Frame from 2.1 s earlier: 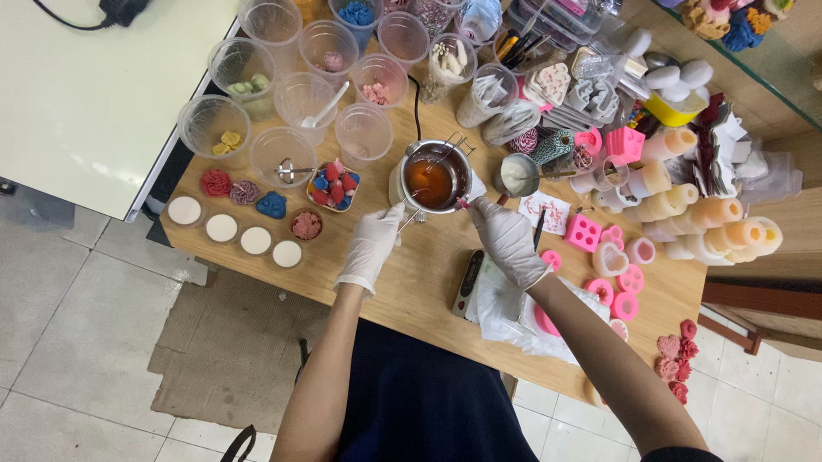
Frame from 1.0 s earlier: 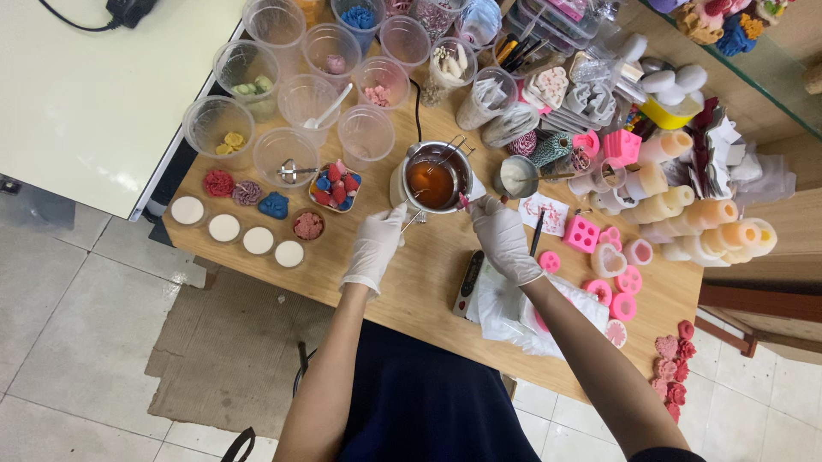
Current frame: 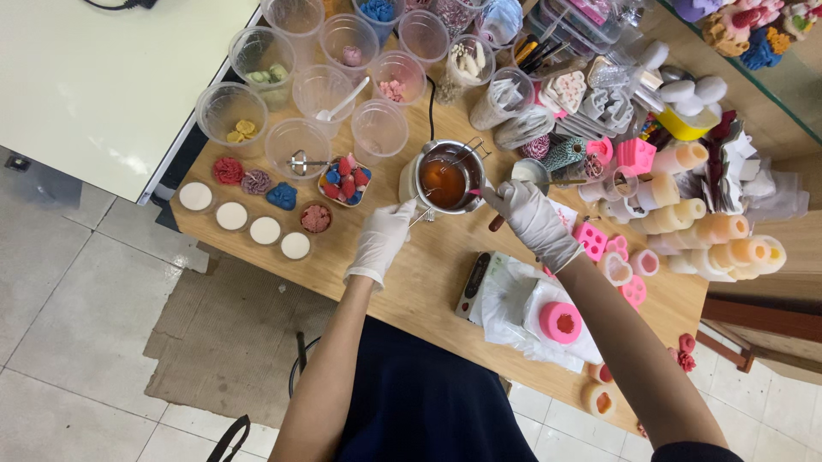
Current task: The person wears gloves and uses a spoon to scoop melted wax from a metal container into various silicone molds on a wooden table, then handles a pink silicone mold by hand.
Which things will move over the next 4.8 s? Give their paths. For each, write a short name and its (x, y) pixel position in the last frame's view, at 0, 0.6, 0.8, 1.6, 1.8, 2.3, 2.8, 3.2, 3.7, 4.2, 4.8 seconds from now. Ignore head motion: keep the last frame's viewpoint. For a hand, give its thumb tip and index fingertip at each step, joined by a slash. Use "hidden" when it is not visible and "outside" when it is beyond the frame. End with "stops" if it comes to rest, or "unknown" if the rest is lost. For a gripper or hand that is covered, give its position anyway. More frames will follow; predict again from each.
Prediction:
thin pink plastic tool: (478, 193) (493, 186) (479, 165) (476, 173) (471, 181) (461, 177) (484, 189) (481, 188) (485, 186) (497, 187) (484, 167)
right hand: (500, 213)/(481, 185) (502, 184)/(510, 185) (480, 163)/(492, 164) (489, 166)/(490, 163) (486, 181)/(491, 180) (475, 180)/(473, 178) (505, 196)/(497, 192) (484, 183)/(494, 184) (496, 189)/(495, 187) (514, 195)/(504, 189) (495, 171)/(506, 174)

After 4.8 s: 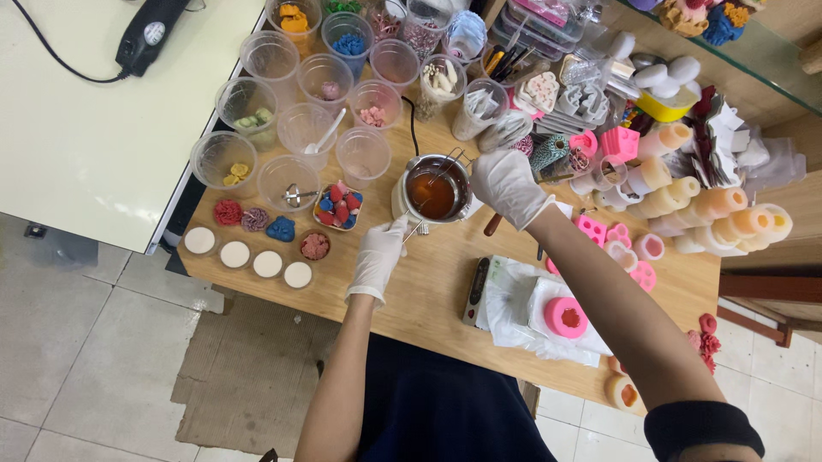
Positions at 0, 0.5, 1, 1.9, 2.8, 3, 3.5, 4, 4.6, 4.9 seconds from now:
thin pink plastic tool: (466, 177) (454, 163) (452, 193) (458, 191) (465, 199) (471, 195) (476, 194) (469, 189) (481, 194) (494, 179)
right hand: (478, 179)/(489, 181) (465, 181)/(476, 176) (450, 186)/(466, 175) (466, 185)/(474, 184) (479, 198)/(467, 197) (493, 195)/(481, 194) (482, 186)/(490, 180) (472, 190)/(476, 186) (491, 194)/(506, 192) (509, 185)/(507, 174)

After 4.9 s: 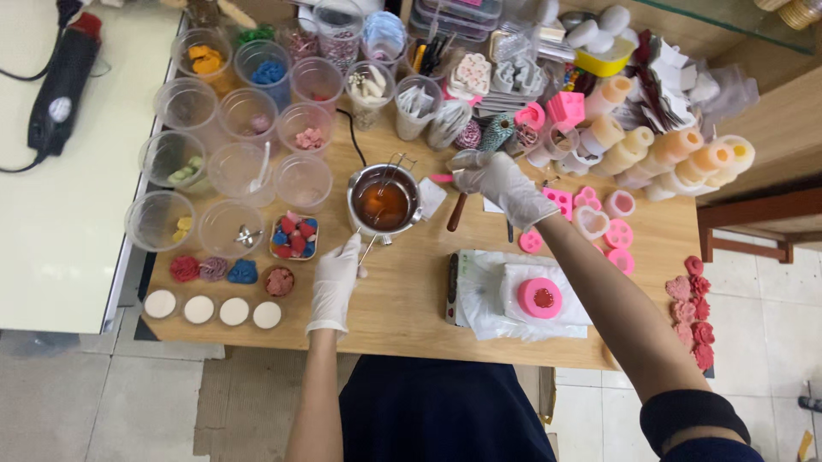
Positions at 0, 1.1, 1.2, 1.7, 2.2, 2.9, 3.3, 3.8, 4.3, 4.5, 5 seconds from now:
thin pink plastic tool: (443, 178) (494, 231) stops
round pink silicone flower mold: (539, 298) (539, 298) (539, 298) (533, 294) (524, 294) (556, 299) (621, 320) (621, 336) (590, 332) (589, 328) (592, 325)
left hand: (355, 237)/(366, 251) (379, 261)/(349, 239) (382, 265)/(355, 243) (446, 289)/(441, 267) (452, 299)/(453, 277) (461, 298)/(462, 279) (474, 302)/(473, 283) (482, 302)/(480, 283) (479, 298)/(478, 284) stops
right hand: (460, 180)/(457, 169) (513, 211)/(519, 212) (526, 204)/(527, 198) (529, 308)/(539, 267) (524, 303)/(527, 282) (567, 310)/(559, 282) (625, 328)/(625, 301) (618, 347)/(624, 320) (580, 337)/(593, 318) (582, 333)/(595, 316) (580, 325)/(595, 312)

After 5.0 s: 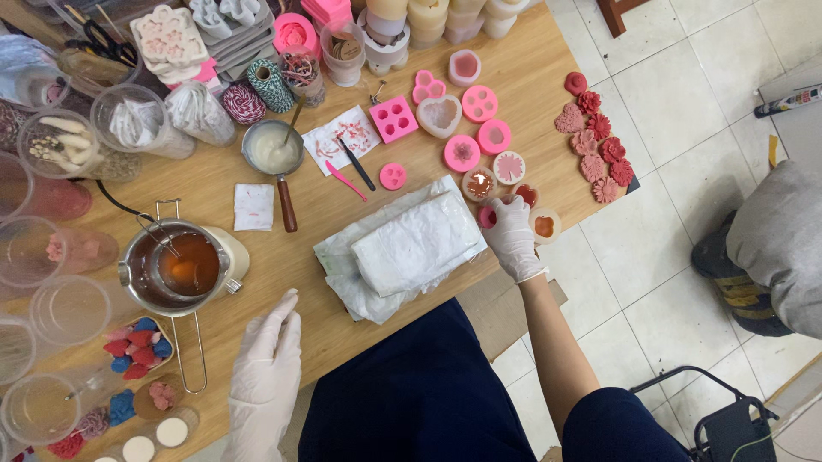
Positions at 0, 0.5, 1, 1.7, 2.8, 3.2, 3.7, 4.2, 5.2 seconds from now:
black tweezers: (356, 163) (356, 163) (356, 163) (356, 163) (356, 163) (356, 163) (369, 171) (364, 170) (351, 185)
left hand: (295, 319)/(295, 296) (291, 324)/(294, 300) (288, 332)/(290, 308) (282, 355)/(279, 332) (432, 391)/(425, 371) (289, 355)/(275, 334) (187, 371)/(162, 368) (207, 349)/(189, 340) (298, 191)/(311, 201)
right hand: (477, 225)/(486, 202) (480, 224)/(481, 202) (484, 238)/(496, 211) (493, 246)/(491, 240) (390, 180)/(340, 156) (353, 169)/(361, 159) (366, 157)/(382, 157) (371, 164)/(382, 159) (305, 135)/(307, 137)

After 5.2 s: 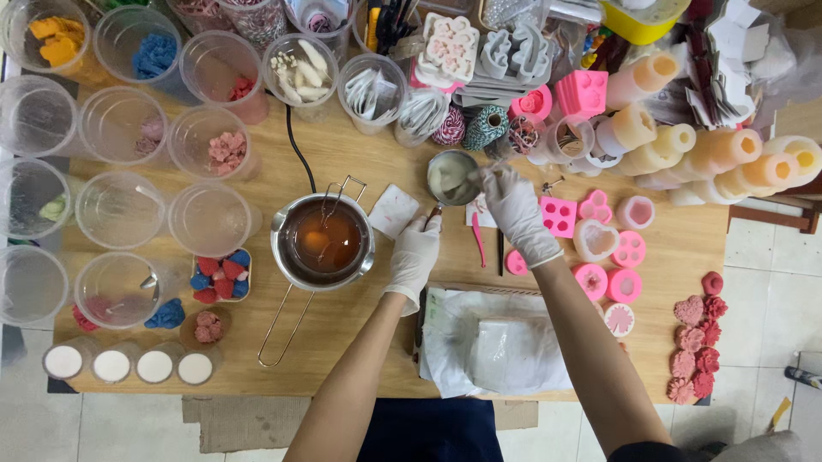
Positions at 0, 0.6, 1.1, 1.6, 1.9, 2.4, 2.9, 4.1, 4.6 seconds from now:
small metal stirring spoon: (471, 182) (467, 180) (463, 185) (459, 198) (460, 174) (462, 176) (462, 184) (459, 191) (459, 184)
right hand: (481, 176)/(477, 175) (479, 180)/(477, 177) (478, 190)/(480, 185) (472, 196)/(474, 191) (472, 179)/(476, 175) (479, 177)/(484, 175) (486, 177)/(481, 180) (471, 189)/(470, 188) (471, 190)/(473, 186)

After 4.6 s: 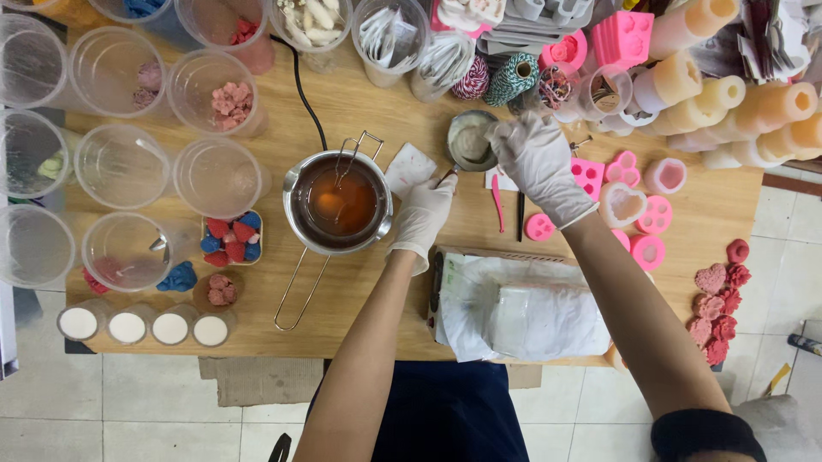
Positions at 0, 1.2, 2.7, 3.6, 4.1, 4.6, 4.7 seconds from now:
small metal stirring spoon: (485, 135) (490, 142) (483, 126) (497, 140) (475, 169) (480, 160) (496, 136)
right hand: (494, 144)/(497, 140) (507, 137)/(502, 135) (504, 145)/(508, 130) (513, 129)/(507, 136) (493, 173)/(489, 167) (493, 159)/(501, 156) (504, 143)/(510, 141)

